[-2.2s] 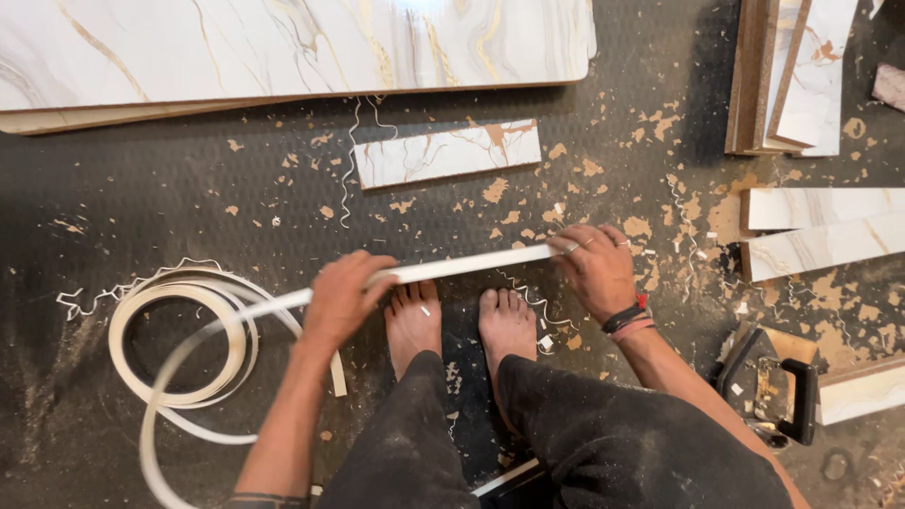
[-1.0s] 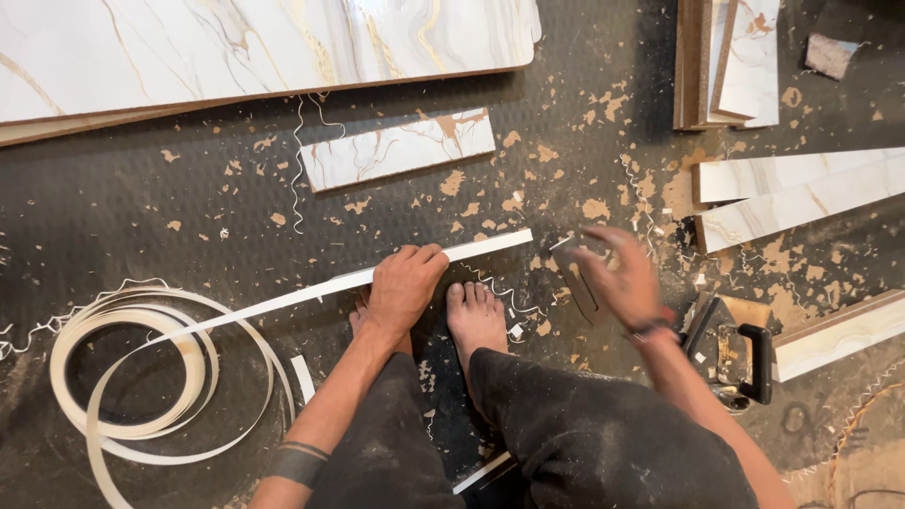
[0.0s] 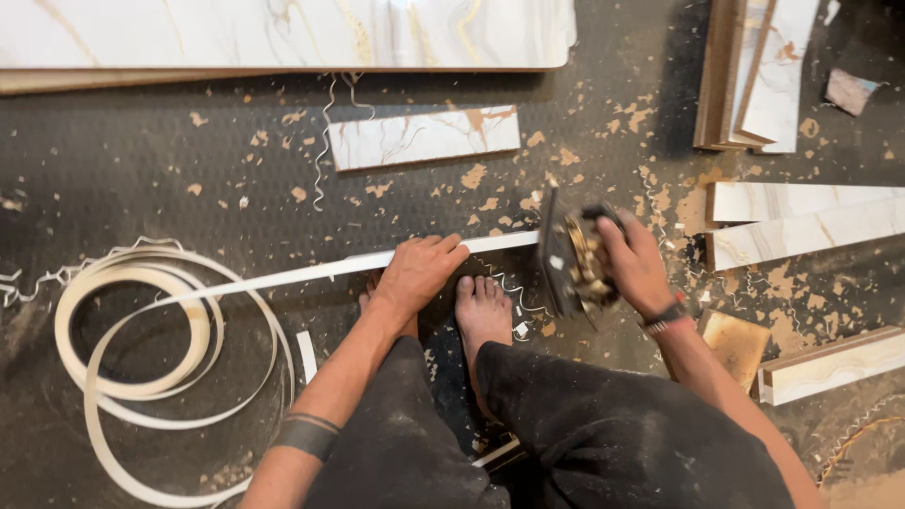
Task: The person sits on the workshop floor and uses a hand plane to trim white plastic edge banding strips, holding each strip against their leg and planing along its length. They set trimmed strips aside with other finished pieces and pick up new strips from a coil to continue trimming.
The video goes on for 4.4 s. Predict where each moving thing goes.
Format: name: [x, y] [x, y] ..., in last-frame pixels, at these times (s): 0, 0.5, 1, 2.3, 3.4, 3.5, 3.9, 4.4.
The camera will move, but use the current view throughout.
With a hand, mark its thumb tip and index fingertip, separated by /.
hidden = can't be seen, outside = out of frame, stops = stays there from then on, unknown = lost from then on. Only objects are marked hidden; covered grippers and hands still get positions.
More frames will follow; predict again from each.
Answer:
black-handled iron: [577, 254] [489, 238] [413, 245] [349, 255] [345, 257] [349, 257] [389, 250] [584, 247]
left hand: [452, 262]/[457, 257] [425, 269]/[431, 261] [347, 278]/[347, 270] [329, 263]/[323, 258] [301, 315]/[302, 307] [291, 314]/[281, 296] [338, 278]/[332, 251] [355, 271]/[357, 258]
right hand: [603, 222]/[596, 229] [503, 205]/[515, 208] [416, 230]/[420, 206] [357, 242]/[366, 216] [352, 241]/[363, 222] [357, 244]/[367, 225] [397, 240]/[407, 208] [599, 214]/[600, 212]

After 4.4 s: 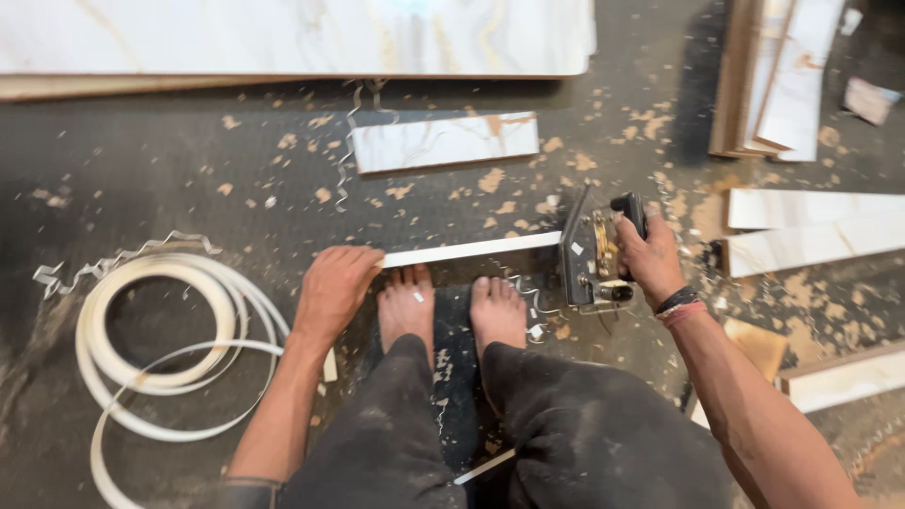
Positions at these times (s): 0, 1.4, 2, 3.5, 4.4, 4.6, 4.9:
short marble board with gold veins: [474, 250] [466, 250] [453, 247] [467, 250] [463, 261] [458, 270] [467, 276]
black-handled iron: [601, 250] [742, 363] stops
small dark rubbing pad: hidden [470, 224] [446, 219] hidden [722, 249] stops
left hand: [376, 269]/[379, 257] [463, 245]/[442, 212] [427, 211]/[410, 184] [443, 265]/[441, 247] [443, 288]/[440, 255] [456, 296]/[441, 244] [451, 291]/[437, 270]
right hand: [617, 218]/[617, 216] [464, 204]/[479, 213] [441, 224]/[443, 215] [549, 242]/[564, 236] [558, 240]/[543, 240] [548, 259]/[541, 252] [552, 250]/[552, 249]

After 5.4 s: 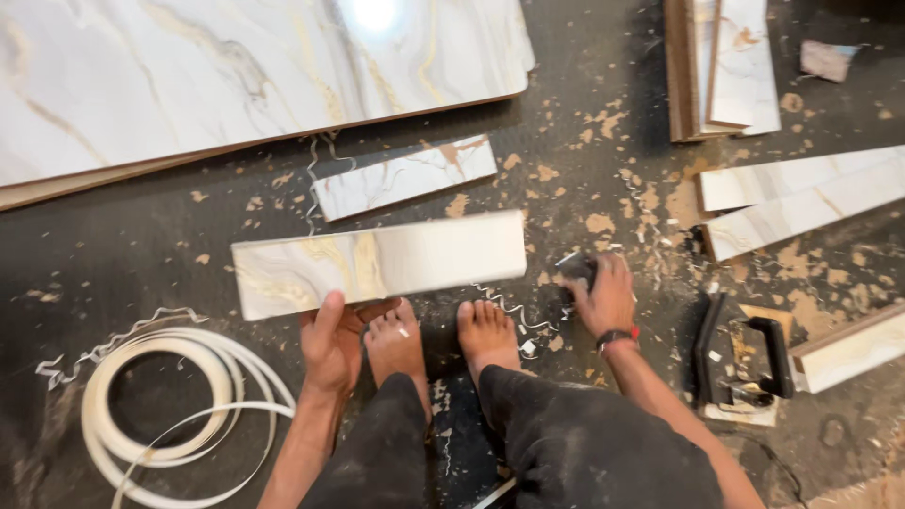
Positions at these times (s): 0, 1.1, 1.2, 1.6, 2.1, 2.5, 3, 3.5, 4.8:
short marble board with gold veins: [379, 263] [416, 307] [415, 310] [419, 329] [422, 330] [422, 328] [439, 317] [444, 311] [416, 294]
flat metal plane blade: [577, 273] [537, 306] [533, 304] [530, 309] [537, 318] [548, 310] [425, 265] [408, 276] [552, 333]
left hand: [350, 299]/[352, 271] [357, 331]/[317, 296] [359, 336]/[319, 292] [353, 351]/[328, 303] [357, 353]/[335, 306] [363, 350]/[341, 300] [399, 328]/[369, 268] [415, 331]/[359, 265] [433, 329]/[451, 257]
right hand: [567, 271]/[592, 248] [545, 295]/[540, 281] [534, 292]/[525, 281] [523, 293]/[517, 286] [529, 301]/[522, 296] [523, 302]/[516, 299] [401, 266]/[391, 264] [397, 251]/[383, 235] [541, 293]/[528, 290]

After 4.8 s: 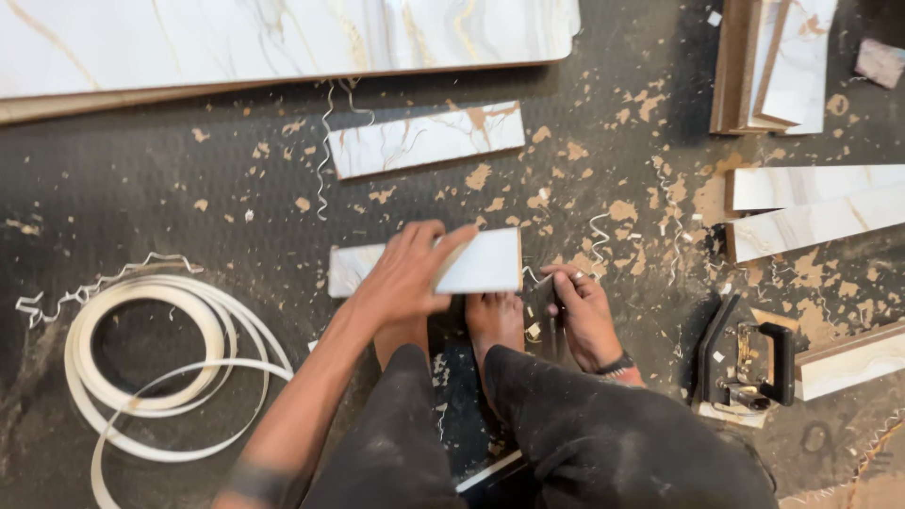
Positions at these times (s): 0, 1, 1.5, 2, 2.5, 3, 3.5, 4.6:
short marble board with gold veins: [427, 264] [448, 304] [451, 311] [454, 306] [458, 301] [454, 299] [510, 271] [706, 35]
flat metal plane blade: [560, 318] [531, 298] [536, 308] [533, 327] [560, 333] [558, 332] hidden hidden
left hand: [441, 302]/[468, 229] [479, 347]/[515, 260] [482, 348]/[522, 267] [470, 324]/[527, 281] [482, 340]/[514, 269] [473, 322]/[517, 276] [482, 312]/[495, 254] [299, 354]/[296, 347]
right hand: [554, 277]/[541, 272] [532, 271]/[516, 262] [530, 280]/[520, 267] [519, 297]/[534, 239] [549, 288]/[537, 272] [537, 309]/[536, 296] [601, 304]/[589, 299] [501, 215]/[508, 188]

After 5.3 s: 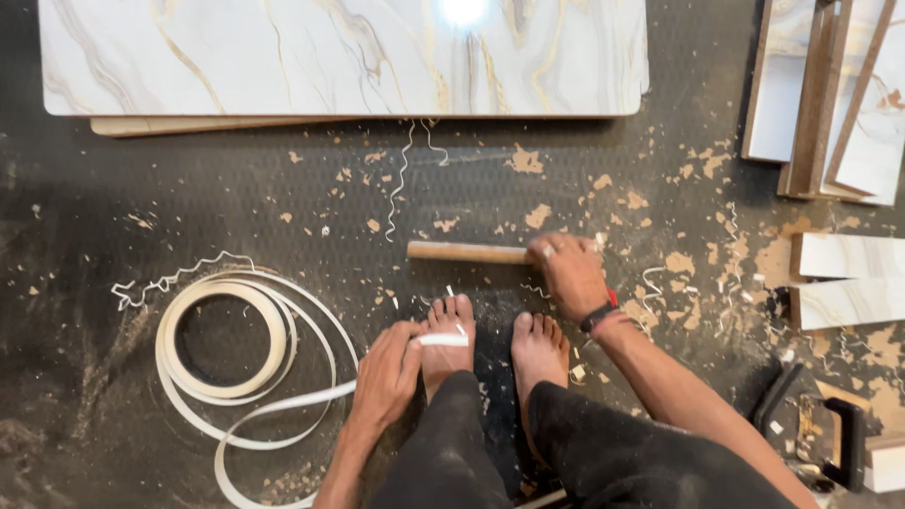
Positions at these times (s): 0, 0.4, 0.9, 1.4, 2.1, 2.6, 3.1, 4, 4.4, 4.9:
short marble board with brown patch: [495, 253] [500, 287] [512, 288] [501, 287] [509, 285] [515, 283] [513, 284] [508, 285] [498, 291] [502, 289]
black-handled iron: [810, 427] [810, 427] [810, 427] [810, 427] [810, 427] [810, 427] [808, 440] [614, 288] [540, 280] [565, 281]
left hand: [416, 341]/[421, 331] [471, 323]/[470, 301] [462, 297]/[458, 280] [441, 302]/[441, 282] [463, 304]/[461, 275] [534, 298]/[544, 287] [542, 292]/[545, 286] [541, 289]/[544, 285] [470, 297]/[463, 291] [454, 299]/[453, 281]
right hand: [544, 259]/[531, 242] [540, 300]/[537, 281] [568, 296]/[565, 280] [592, 302]/[593, 286] [594, 286]/[589, 270] [613, 291]/[617, 265] [833, 399]/[832, 420] [619, 250]/[640, 263] [543, 247]/[556, 251] [568, 258]/[578, 238]

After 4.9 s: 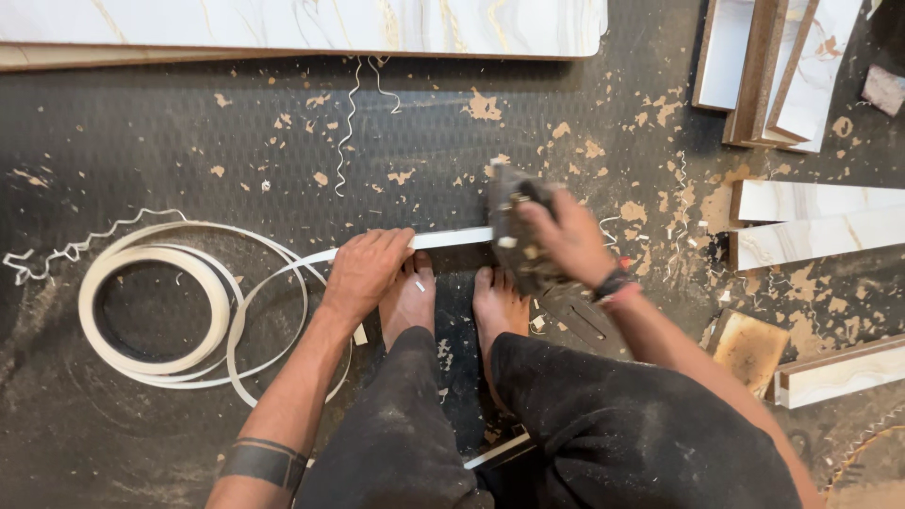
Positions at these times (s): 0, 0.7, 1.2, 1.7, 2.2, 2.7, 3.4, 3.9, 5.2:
short marble board with brown patch: [460, 238] [459, 238] [472, 238] [472, 238] [472, 238] [472, 238] [463, 239] [471, 234] [479, 233]
black-handled iron: [523, 229] [467, 231] [392, 242] [379, 247] [380, 245] [380, 244] [551, 234] [690, 293] [752, 338]
small dark rubbing pad: [723, 247] [723, 247] [723, 247] [723, 247] [723, 247] [723, 247] [723, 247] hidden [445, 195]
left hand: [410, 252]/[408, 234] [406, 253]/[403, 235] [366, 246]/[361, 238] [379, 237]/[367, 238] [350, 249]/[352, 248] [326, 264]/[321, 240] [381, 257]/[379, 238] [380, 250]/[379, 234] [378, 259]/[380, 240]
right hand: [525, 205]/[534, 186] [471, 211]/[484, 205] [395, 222]/[413, 210] [394, 221]/[413, 208] [392, 221]/[413, 211] [382, 222]/[401, 204] [548, 216]/[561, 209] [693, 266]/[699, 257] [412, 197]/[439, 200]

